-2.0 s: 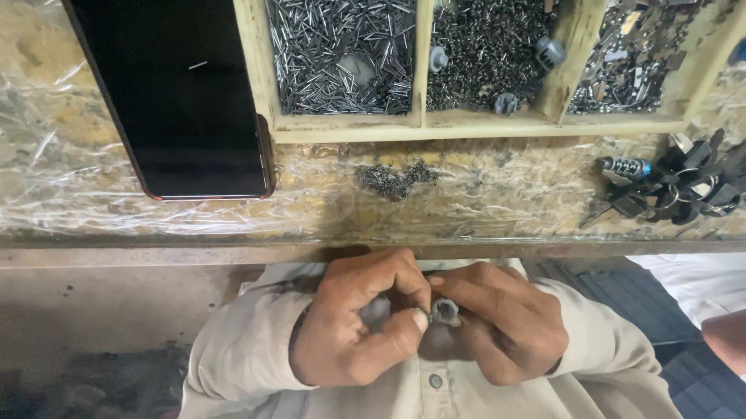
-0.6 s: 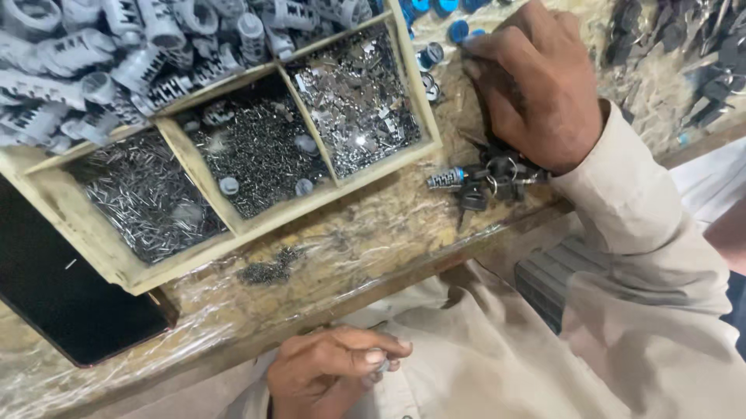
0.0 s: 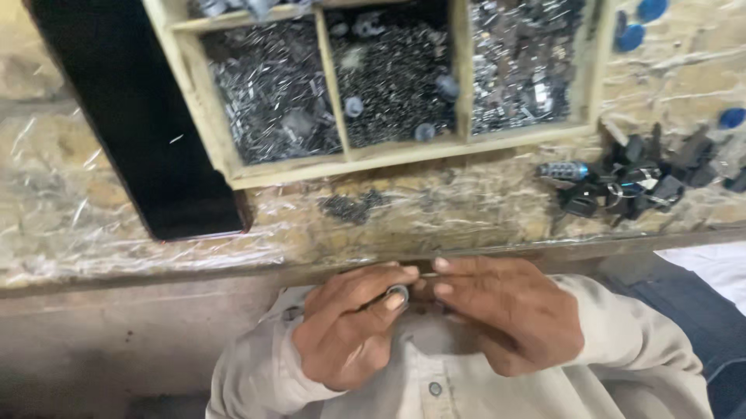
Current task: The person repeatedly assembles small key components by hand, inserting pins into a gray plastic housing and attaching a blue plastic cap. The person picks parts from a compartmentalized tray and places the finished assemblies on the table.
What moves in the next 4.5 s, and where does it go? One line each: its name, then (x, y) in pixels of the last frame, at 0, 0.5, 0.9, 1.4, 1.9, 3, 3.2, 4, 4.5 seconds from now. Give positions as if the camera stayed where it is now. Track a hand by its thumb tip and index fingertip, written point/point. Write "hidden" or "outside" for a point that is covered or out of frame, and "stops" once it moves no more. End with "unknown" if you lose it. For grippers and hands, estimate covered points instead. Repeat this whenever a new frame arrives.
bunch of black-headed keys: (618, 186) (618, 186) (618, 186) (637, 184) (536, 232) (617, 182) (633, 173) stops
gray plastic lock housing: (397, 294) (414, 307) (428, 318) (446, 331) (432, 291) hidden hidden (606, 160) (606, 160)
blue plastic cap: hidden (424, 311) (427, 354) (438, 327) (440, 290) hidden hidden hidden hidden
left hand: (395, 297)/(399, 291) (392, 310)/(375, 287) (435, 353)/(427, 307) (443, 332)/(440, 309) (444, 300)/(445, 271) (424, 304)/(408, 264) (431, 303)/(419, 269) (380, 364)/(388, 361) (387, 362)/(380, 348)
right hand: (468, 310)/(446, 283) (433, 315)/(441, 287) (445, 355)/(459, 350) (605, 227)/(627, 201) (503, 304)/(513, 279) (579, 126)/(577, 116) (571, 151)/(561, 165) (434, 285)/(442, 221) (512, 228)/(520, 225)

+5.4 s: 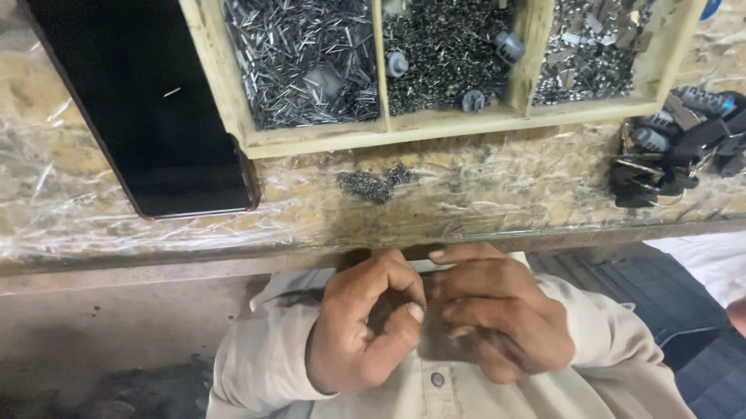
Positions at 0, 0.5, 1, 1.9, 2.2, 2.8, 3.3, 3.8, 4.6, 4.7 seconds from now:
small metal plate: (426, 318) (438, 306) (446, 316) (409, 302) (438, 320) (434, 307) (430, 297) (435, 303) (425, 296) (420, 289)
left hand: (411, 310)/(412, 300) (427, 316)/(422, 305) (426, 298)/(426, 290) (398, 292)/(398, 278) (426, 318)/(430, 312) (439, 321)/(431, 304) (420, 296)/(419, 289) (427, 300)/(427, 293) (417, 289)/(417, 284) (410, 283)/(414, 280)
right hand: (468, 309)/(462, 304) (464, 294)/(460, 292) (471, 318)/(455, 311) (548, 216)/(557, 205) (470, 292)/(482, 289) (475, 284)/(478, 275) (417, 279)/(455, 285) (431, 291)/(467, 292) (479, 294)/(470, 270) (512, 214)/(543, 166)

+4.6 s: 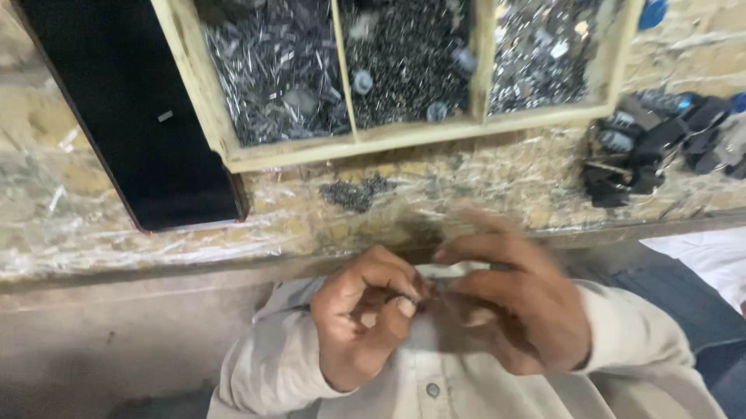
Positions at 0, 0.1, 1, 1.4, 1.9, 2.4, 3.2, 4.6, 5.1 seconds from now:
gray plastic lock housing: hidden hidden (438, 293) (442, 335) (445, 315) (442, 345) (407, 287) (437, 355) hidden
blue plastic cap: hidden hidden hidden hidden hidden hidden (433, 291) (443, 357) (431, 342)
small metal plate: (417, 304) (412, 296) (413, 325) (424, 332) hidden hidden hidden hidden hidden
left hand: (409, 297)/(410, 292) (402, 291)/(406, 288) (393, 323)/(401, 317) (414, 339)/(405, 330) (424, 334)/(429, 316) (426, 333)/(425, 335) (406, 296)/(411, 285) (423, 351)/(408, 288) (427, 349)/(413, 278)
right hand: (467, 299)/(454, 275) (487, 218)/(505, 170) (475, 290)/(462, 272) (468, 319)/(452, 296) (436, 306)/(450, 295) (621, 74)/(641, 51) (459, 291)/(458, 264) (442, 378)/(456, 337) (455, 341)/(460, 331)

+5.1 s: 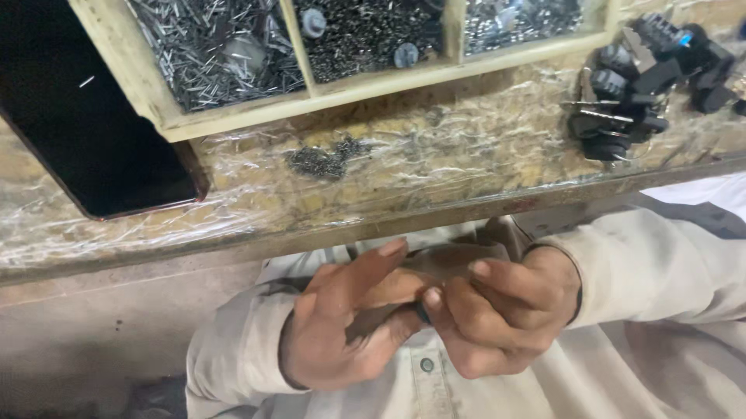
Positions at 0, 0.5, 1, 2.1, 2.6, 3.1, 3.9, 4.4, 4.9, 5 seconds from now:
bunch of black-headed keys: (625, 102) (625, 102) (737, 145) hidden (626, 101) stops
blue plastic cap: (423, 312) (399, 292) (419, 248) hidden hidden (675, 118) stops
small metal plate: hidden hidden hidden hidden hidden (376, 295) (391, 275) (417, 271) (425, 279) (424, 285)
left hand: (419, 319)/(398, 246) (403, 292)/(418, 271) (422, 249)/(427, 225) (395, 249)/(380, 207) (418, 262)/(394, 216) (372, 285)/(379, 284) (380, 271)/(382, 261) (406, 279)/(397, 271) (414, 285)/(412, 276) (418, 292)/(417, 284)
right hand: (448, 309)/(453, 298) (478, 324)/(476, 263) (572, 227)/(620, 187) (552, 50)/outside (561, 94)/(579, 78) (407, 300)/(385, 305) (452, 171)/(462, 154) (453, 268)/(438, 259) (461, 269)/(453, 267) (450, 269)/(441, 266)

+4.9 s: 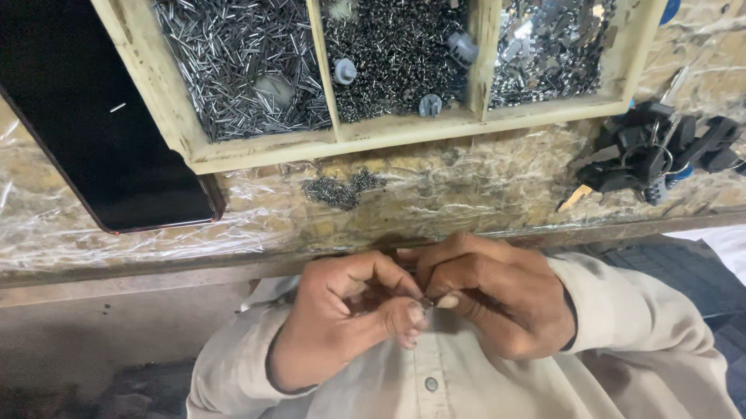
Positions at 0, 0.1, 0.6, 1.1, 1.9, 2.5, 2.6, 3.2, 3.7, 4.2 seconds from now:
gray plastic lock housing: hidden hidden hidden hidden hidden hidden hidden hidden (431, 263) (435, 300)
small metal plate: (427, 303) (426, 310) hidden hidden (420, 282) (426, 289) (421, 283) (401, 266) (415, 299) (412, 311)
left hand: (415, 309)/(414, 299) (420, 316)/(419, 307) (389, 269)/(384, 258) (391, 269)/(389, 262) (408, 283)/(408, 272) (414, 289)/(414, 280) (409, 286)/(411, 277) (385, 261)/(393, 253) (398, 288)/(404, 282) (403, 312)/(403, 303)
right hand: (461, 295)/(454, 294) (453, 296)/(444, 294) (354, 159)/(327, 109) (363, 141)/(323, 143) (456, 261)/(466, 270) (444, 273)/(465, 268) (450, 290)/(444, 281) outside (476, 278)/(452, 235) (450, 297)/(443, 268)

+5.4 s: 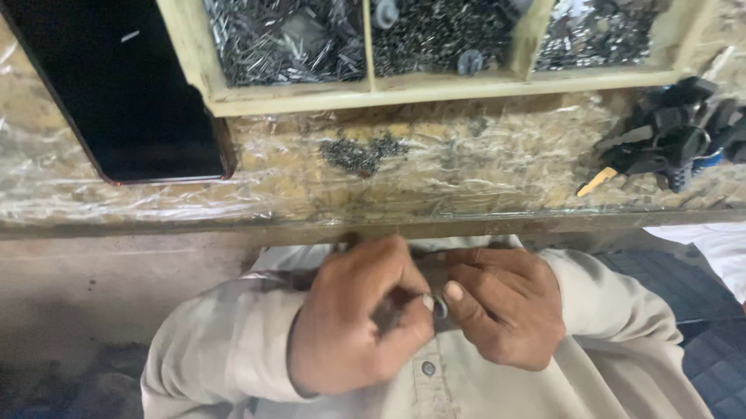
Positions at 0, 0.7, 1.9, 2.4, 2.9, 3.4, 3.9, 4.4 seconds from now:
bunch of black-headed keys: (664, 140) (664, 140) (664, 140) (664, 140) outside (568, 197) (578, 190) hidden
blue plastic cap: hidden (651, 18) (416, 282) (427, 282) (438, 281) (442, 258) hidden hidden
left hand: (430, 314)/(417, 302) (426, 299)/(424, 293) (398, 270)/(393, 267) (446, 337)/(459, 301) (439, 288)/(447, 261) (424, 254)/(447, 229) (446, 257)/(463, 235) (409, 251)/(404, 196)
right hand: (452, 294)/(459, 298) (648, 50)/(678, 29) (422, 269)/(430, 251) (444, 318)/(466, 319) outside (499, 269)/(508, 244) (497, 265)/(509, 249) (585, 98)/(577, 46)

